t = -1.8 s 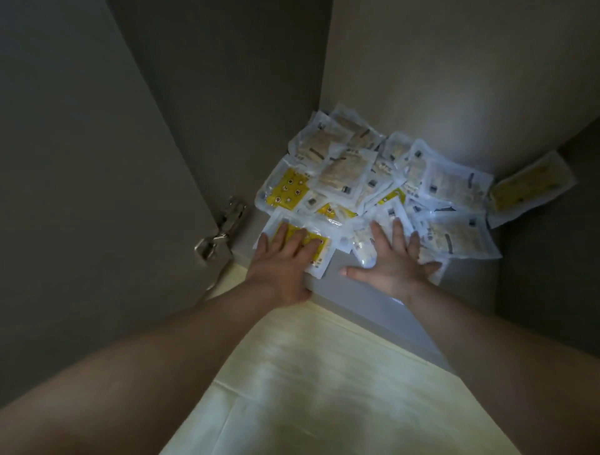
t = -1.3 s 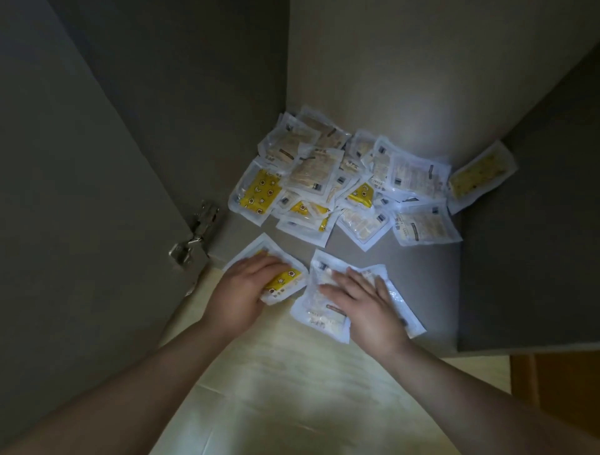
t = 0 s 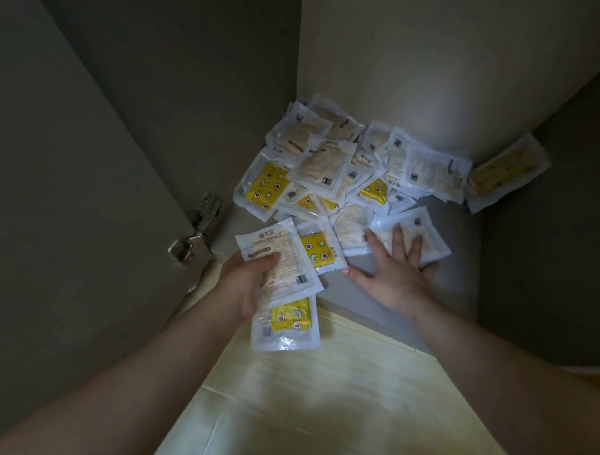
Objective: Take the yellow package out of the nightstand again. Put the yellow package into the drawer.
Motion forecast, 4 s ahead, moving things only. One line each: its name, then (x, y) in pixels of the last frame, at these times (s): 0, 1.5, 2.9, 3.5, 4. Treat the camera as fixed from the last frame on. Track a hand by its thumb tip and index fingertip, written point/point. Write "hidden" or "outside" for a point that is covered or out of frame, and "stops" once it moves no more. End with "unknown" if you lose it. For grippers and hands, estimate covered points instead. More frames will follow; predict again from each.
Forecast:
bunch of yellow and white packets: (286, 280) (260, 290) hidden hidden hidden
left hand: (282, 259)/(278, 250) (249, 262)/(254, 263) unknown
right hand: (341, 263)/(367, 225) (357, 282)/(346, 264) unknown

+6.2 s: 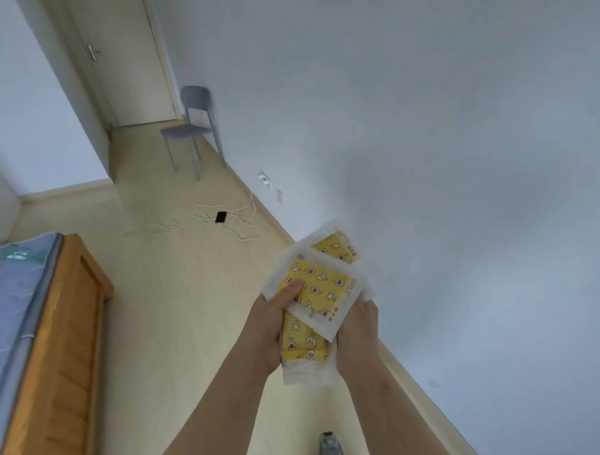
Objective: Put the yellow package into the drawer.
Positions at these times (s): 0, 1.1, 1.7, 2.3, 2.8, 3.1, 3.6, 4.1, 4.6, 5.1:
bunch of yellow and white packets: hidden (177, 142) (147, 126) (58, 115) outside outside outside outside outside outside

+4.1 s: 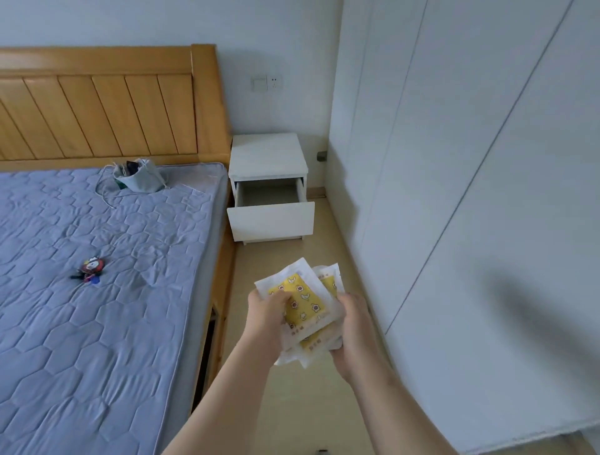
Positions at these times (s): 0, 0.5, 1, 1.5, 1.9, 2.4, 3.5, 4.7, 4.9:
bunch of yellow and white packets: (302, 308) (266, 199) (245, 158) (262, 165) (270, 194) (264, 214) (274, 217) stops
left hand: (287, 293)/(283, 288) (256, 192)/(249, 188) (240, 154)/(230, 151) (258, 162)/(256, 163) (265, 192)/(262, 195) (259, 210)/(255, 212) (270, 214)/(269, 210) (265, 216)/(267, 213) (265, 215)/(267, 213)
right hand: (331, 292)/(320, 295) (273, 197)/(276, 195) (243, 149)/(250, 154) (262, 162)/(264, 163) (267, 192)/(267, 189) (262, 213)/(264, 211) (279, 215)/(280, 214) stops

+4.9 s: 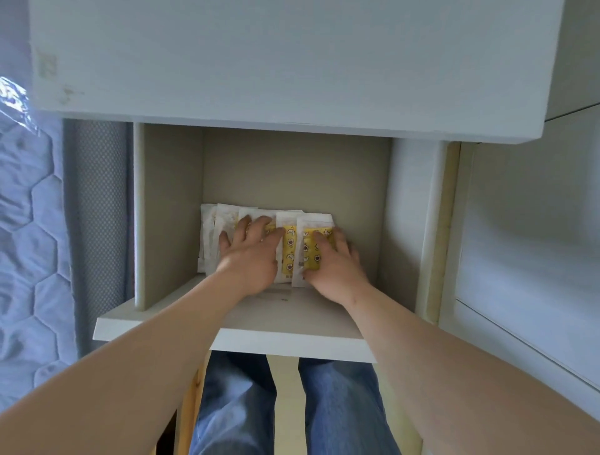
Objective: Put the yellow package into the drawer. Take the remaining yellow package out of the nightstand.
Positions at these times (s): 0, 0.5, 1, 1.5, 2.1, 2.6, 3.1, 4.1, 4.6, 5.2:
bunch of yellow and white packets: (292, 248) (275, 278) (275, 278) (275, 278) (275, 278) hidden hidden hidden hidden hidden
left hand: (269, 255)/(280, 221) (271, 272)/(276, 225) (185, 389)/(195, 274) outside unknown
right hand: (304, 265)/(314, 227) (312, 294)/(323, 248) (326, 434)/(340, 327) outside unknown

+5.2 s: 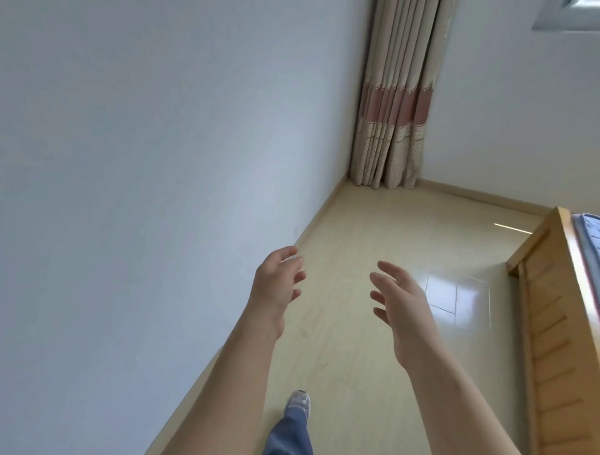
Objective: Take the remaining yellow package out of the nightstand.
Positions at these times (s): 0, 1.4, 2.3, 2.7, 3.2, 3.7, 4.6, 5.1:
left hand: (298, 259)/(300, 247) (490, 63)/(495, 59) outside outside outside outside outside outside
right hand: (371, 273)/(372, 257) (518, 70)/(520, 68) outside outside outside outside outside outside

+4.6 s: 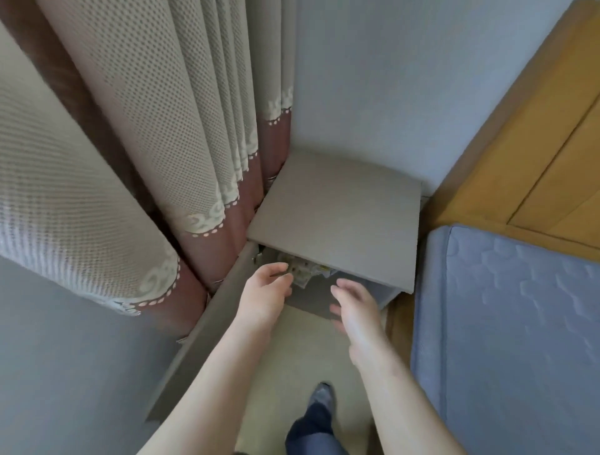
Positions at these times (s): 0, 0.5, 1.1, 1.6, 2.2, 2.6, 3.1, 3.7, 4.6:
bunch of yellow and white packets: hidden hidden (307, 260) (307, 260) (307, 260) (309, 265) (296, 298) (300, 290) (287, 307)
left hand: (290, 273)/(290, 263) (305, 290)/(307, 284) (290, 293)/(292, 291) (288, 293)/(288, 288) (302, 303)/(292, 288) (293, 299)/(291, 290) (290, 306)/(284, 292) (295, 306)/(295, 288) (271, 317)/(272, 316)
right hand: (332, 285)/(332, 276) (328, 297)/(327, 293) (309, 294)/(308, 291) (309, 293)/(311, 286) (313, 276)/(313, 255) (309, 277)/(300, 265) (302, 319)/(295, 307) (308, 293)/(314, 274) (293, 299)/(297, 302)

